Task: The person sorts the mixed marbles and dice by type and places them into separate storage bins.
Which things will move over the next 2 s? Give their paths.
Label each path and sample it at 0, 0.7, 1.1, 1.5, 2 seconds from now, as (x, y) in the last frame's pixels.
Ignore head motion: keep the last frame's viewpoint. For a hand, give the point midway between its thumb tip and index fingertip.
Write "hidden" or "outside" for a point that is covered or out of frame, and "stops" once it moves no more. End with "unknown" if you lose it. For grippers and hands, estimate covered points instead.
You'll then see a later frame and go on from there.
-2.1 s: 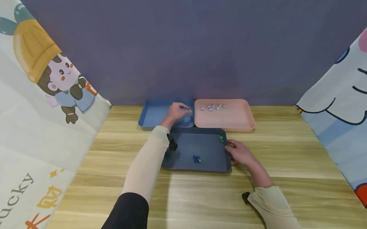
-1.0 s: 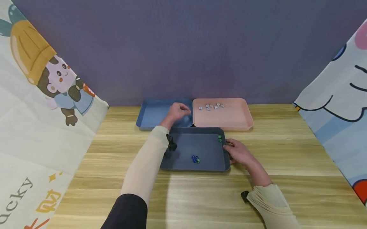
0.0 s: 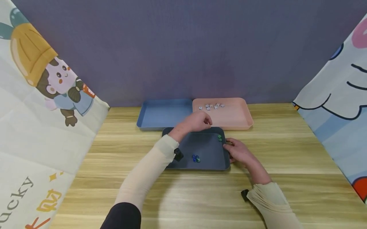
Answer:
left hand: (213, 126) (220, 138) (221, 140) stops

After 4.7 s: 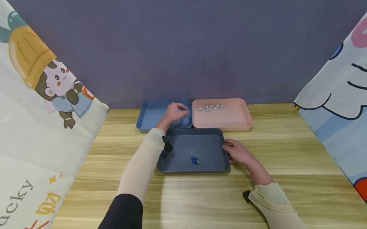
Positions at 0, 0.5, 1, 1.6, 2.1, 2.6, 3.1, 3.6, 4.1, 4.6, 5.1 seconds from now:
green glass marble: (223, 164) (223, 164) (223, 164) (223, 164) (223, 164) (223, 164) (223, 164) (223, 168) (222, 168) (213, 158) (195, 146)
left hand: (190, 111) (192, 112) (192, 112) (194, 113) (201, 121) (207, 144) (223, 166) (225, 171) (223, 172) (214, 161) (197, 147)

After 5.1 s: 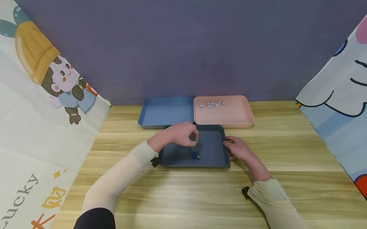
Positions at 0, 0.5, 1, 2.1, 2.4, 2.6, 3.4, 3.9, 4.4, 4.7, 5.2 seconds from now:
green glass marble: (197, 142) (188, 130) (185, 118) hidden hidden hidden hidden hidden hidden hidden hidden
left hand: (199, 144) (191, 131) (187, 117) (192, 100) (194, 100) (195, 101) (194, 105) (201, 104) (210, 117) (211, 132) (207, 150)
right hand: (227, 141) (226, 141) (226, 141) (230, 128) (230, 128) (230, 128) (229, 133) stops

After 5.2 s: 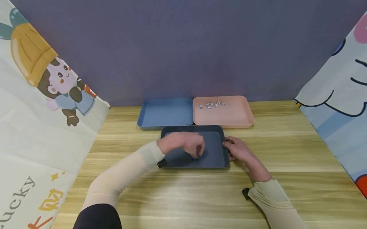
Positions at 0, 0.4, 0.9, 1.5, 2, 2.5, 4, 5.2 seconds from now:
green glass marble: (197, 157) (197, 157) (199, 155) (201, 147) (199, 131) (193, 116) hidden hidden
left hand: (200, 158) (198, 161) (200, 158) (203, 149) (201, 133) (195, 117) (192, 106) (199, 121)

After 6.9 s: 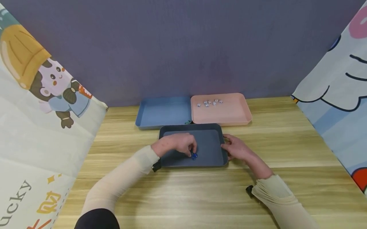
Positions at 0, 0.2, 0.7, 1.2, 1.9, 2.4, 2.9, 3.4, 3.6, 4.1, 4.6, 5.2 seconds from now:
blue glass marble: (192, 153) (192, 152) (193, 149) (195, 132) (189, 117) (190, 108) hidden hidden hidden hidden hidden hidden
left hand: (194, 157) (194, 156) (195, 150) (197, 135) (190, 119) (192, 109) (190, 103) (190, 104) (190, 104) (193, 105) (202, 113) (200, 138)

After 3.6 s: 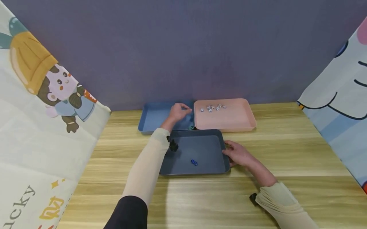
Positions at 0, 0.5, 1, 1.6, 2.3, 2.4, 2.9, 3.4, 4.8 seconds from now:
blue glass marble: (193, 162) (193, 162) (193, 162) (193, 162) (193, 162) (192, 160) (192, 159) (193, 159) (190, 114)
left hand: (193, 110) (196, 111) (204, 120) (201, 146) (192, 161) (192, 161) (194, 162) (195, 161) (192, 115)

